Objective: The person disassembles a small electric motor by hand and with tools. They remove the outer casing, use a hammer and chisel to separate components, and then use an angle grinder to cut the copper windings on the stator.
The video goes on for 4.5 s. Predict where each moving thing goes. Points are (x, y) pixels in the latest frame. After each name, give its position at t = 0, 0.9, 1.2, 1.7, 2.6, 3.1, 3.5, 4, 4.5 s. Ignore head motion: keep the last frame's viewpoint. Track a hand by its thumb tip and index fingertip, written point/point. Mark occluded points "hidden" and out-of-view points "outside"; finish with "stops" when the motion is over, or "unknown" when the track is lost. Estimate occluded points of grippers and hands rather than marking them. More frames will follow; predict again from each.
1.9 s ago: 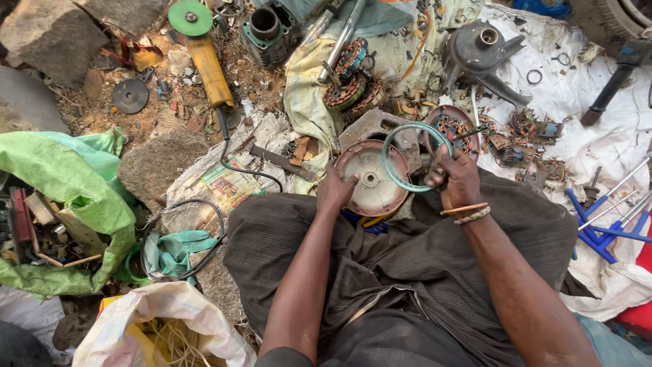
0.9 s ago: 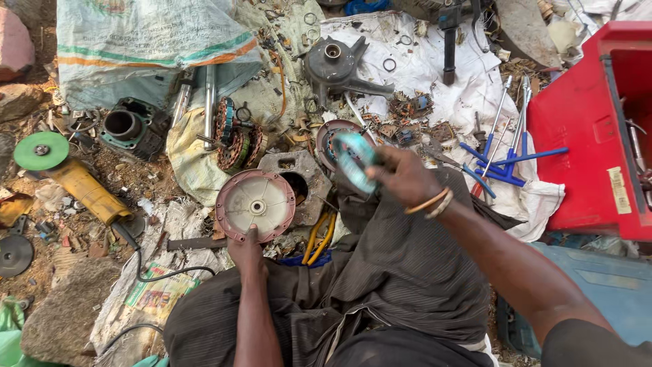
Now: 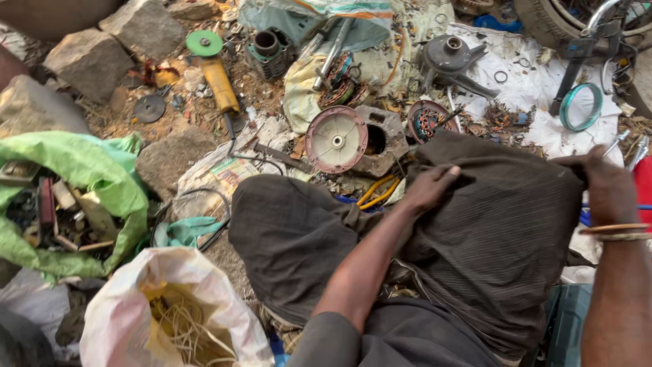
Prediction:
maroon motor cover with white sticker: (336, 140) (322, 131) (323, 136) (340, 121) (342, 143) (355, 152) (360, 149) (368, 149) (374, 148)
steel hammer: hidden (467, 164) (467, 164) (467, 164) (467, 164) (459, 151) (454, 142) (466, 141) (393, 163)
thin screwdriver with orange handle: hidden (408, 178) (408, 178) (409, 181) (497, 119) (521, 152) stops
left hand: (457, 170)/(449, 166) (355, 152)/(334, 145) (344, 154)/(336, 146) (301, 122)/(309, 120) (312, 134)/(318, 138) (330, 148)/(321, 153) (359, 168)/(324, 135) (363, 184)/(336, 131) (371, 179)/(343, 128)
right hand: (583, 153)/(562, 164) (553, 161)/(540, 169) (529, 140)/(529, 138) (404, 151)/(402, 150) (490, 132)/(500, 129) (460, 179)/(466, 172) (468, 153)/(479, 151) (482, 169)/(498, 189) (403, 178)/(406, 198)

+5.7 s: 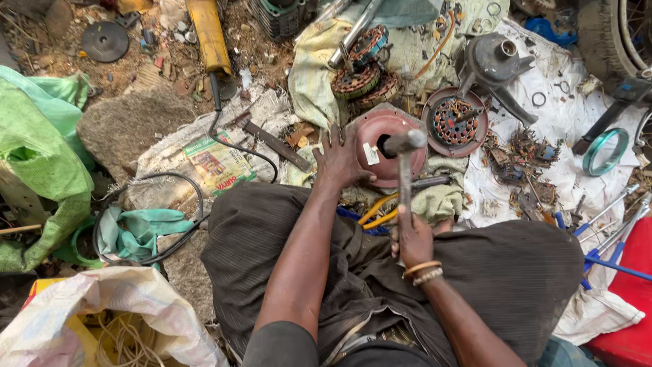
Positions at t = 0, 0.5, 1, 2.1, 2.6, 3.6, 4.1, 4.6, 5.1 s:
steel hammer: (405, 181) (454, 193) (446, 187) (445, 193) (442, 180) (442, 180) (442, 180) (434, 190) (442, 192)
flat steel chisel: (276, 146) (276, 146) (276, 146) (276, 146) (276, 146) (276, 146) (288, 142) (311, 87) (345, 95)
small maroon hub piece: hidden hidden hidden hidden hidden (429, 140) (388, 149) (364, 129) (364, 129)
left hand: (374, 180)/(354, 123) (377, 172)/(389, 156) unknown
right hand: (403, 207)/(399, 226) (450, 186)/(440, 199) (440, 174)/(432, 191) (409, 200)/(417, 201) (368, 160)/(371, 160) (425, 145)/(435, 140) (395, 152)/(404, 149) (433, 186)/(449, 182) (437, 194)/(442, 197)

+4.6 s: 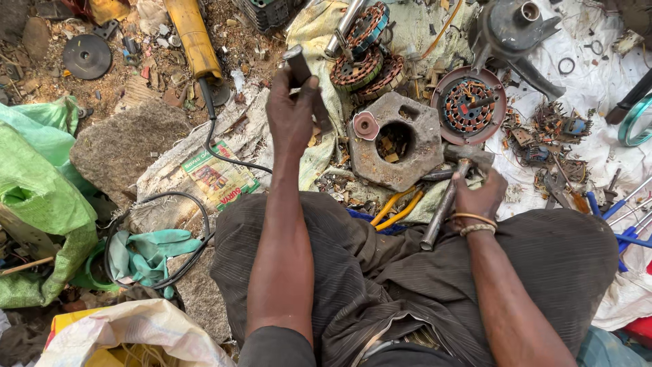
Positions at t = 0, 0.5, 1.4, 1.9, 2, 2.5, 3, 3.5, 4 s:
steel hammer: (452, 189) (461, 188) (552, 210) (536, 196) (439, 164) (463, 162) (470, 158) (585, 150) (561, 163)
flat steel chisel: (308, 90) (345, 98) (376, 117) (375, 114) (372, 121) (379, 119) (373, 120) (378, 116) (362, 113)
left hand: (315, 86)/(307, 82) (361, 93)/(349, 90) (386, 115)/(382, 104) (381, 114)/(377, 108) (379, 114)/(377, 106) (379, 121)/(378, 109) (377, 119)/(377, 109) (379, 119)/(378, 109) (370, 109)/(369, 102)
right hand: (449, 173)/(467, 167) (455, 180)/(461, 182) (485, 135)/(483, 123) (456, 129)/(469, 137) (417, 149)/(440, 158) (430, 141)/(445, 140) (434, 151)/(451, 156) (472, 138)/(473, 146) (510, 145)/(499, 163)

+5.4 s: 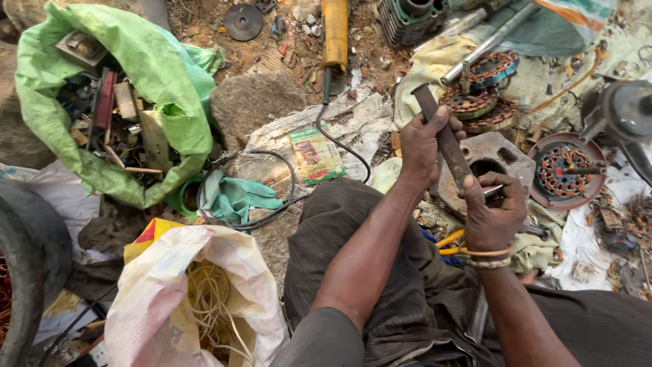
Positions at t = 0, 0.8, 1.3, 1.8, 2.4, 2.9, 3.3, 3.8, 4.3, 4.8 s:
steel hammer: (479, 311) (479, 311) (479, 311) (479, 311) (479, 311) (479, 311) (479, 311) (479, 311) (495, 260) (433, 276)
flat steel chisel: (444, 140) (390, 128) (393, 138) (360, 119) (398, 128) (400, 126) (360, 126) (346, 127) (356, 133) (364, 132)
left hand: (444, 110)/(449, 116) (386, 98)/(389, 107) (375, 112)/(381, 118) (339, 98)/(348, 100) (383, 101)/(384, 108) (387, 96)/(390, 105) (364, 102)/(356, 108) (331, 107)/(327, 102) (356, 104)/(352, 97) (366, 98)/(361, 93)
right hand: (469, 182)/(481, 183) (459, 211)/(470, 215) (504, 122)/(499, 80) (482, 171)/(494, 162) (568, 130)/(571, 133) (522, 191)/(526, 185) (494, 264)/(506, 255) (503, 244)/(508, 244) (436, 262)/(455, 244) (438, 246)/(441, 241)

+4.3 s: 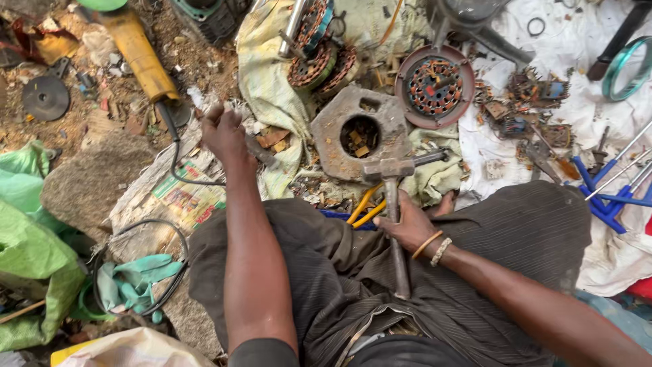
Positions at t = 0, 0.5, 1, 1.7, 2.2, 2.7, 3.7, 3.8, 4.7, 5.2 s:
plain maroon motor cover: (435, 87) (435, 87) (437, 84) (429, 135) (417, 140) (415, 176) (458, 158) (459, 159) (461, 143) (401, 197)
copper-wound stator with shaft: (435, 87) (435, 87) (437, 86) hidden hidden (427, 113) stops
steel hammer: (393, 216) (370, 246) stops
left hand: (228, 112)/(221, 107) (229, 105)/(223, 101) (236, 107)/(229, 101) (235, 106)/(229, 101) (243, 109)/(238, 104) (326, 130)/(326, 129) (348, 136)/(343, 134) (347, 130)/(344, 127) (108, 302)/(67, 279) (295, 185)/(305, 167)
right hand: (376, 221)/(390, 193) (369, 208)/(373, 199) (419, 123)/(424, 122) (477, 110)/(480, 105) (435, 142)/(443, 127) (425, 198)/(430, 188) (460, 158)/(468, 147) (460, 156)/(469, 146) (474, 129)/(486, 105) (420, 212)/(414, 210)

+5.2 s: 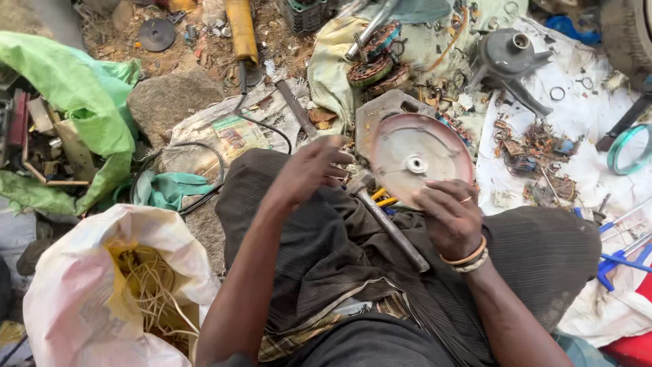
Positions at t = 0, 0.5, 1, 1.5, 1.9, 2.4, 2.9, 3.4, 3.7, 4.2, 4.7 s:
plain maroon motor cover: (421, 161) (403, 137) (401, 141) (400, 134) stops
steel hammer: (383, 218) (383, 218) (380, 213) (388, 217) (535, 88) (460, 85) (487, 87) (479, 96) (422, 132) (439, 122) (435, 133)
left hand: (332, 139)/(340, 138) (385, 134)/(369, 110) (391, 157)/(377, 112) (392, 171)/(379, 113) (396, 178)/(383, 115) (396, 173)/(381, 112) stops
right hand: (428, 203)/(424, 195) (443, 140)/(433, 131) (388, 215)/(399, 206) (382, 223)/(380, 220) (517, 173)/(533, 157) (455, 152)/(451, 159) (478, 143)/(469, 158) (468, 152)/(461, 164) (421, 163)/(420, 178) (433, 157)/(427, 173) (427, 166)/(423, 181)

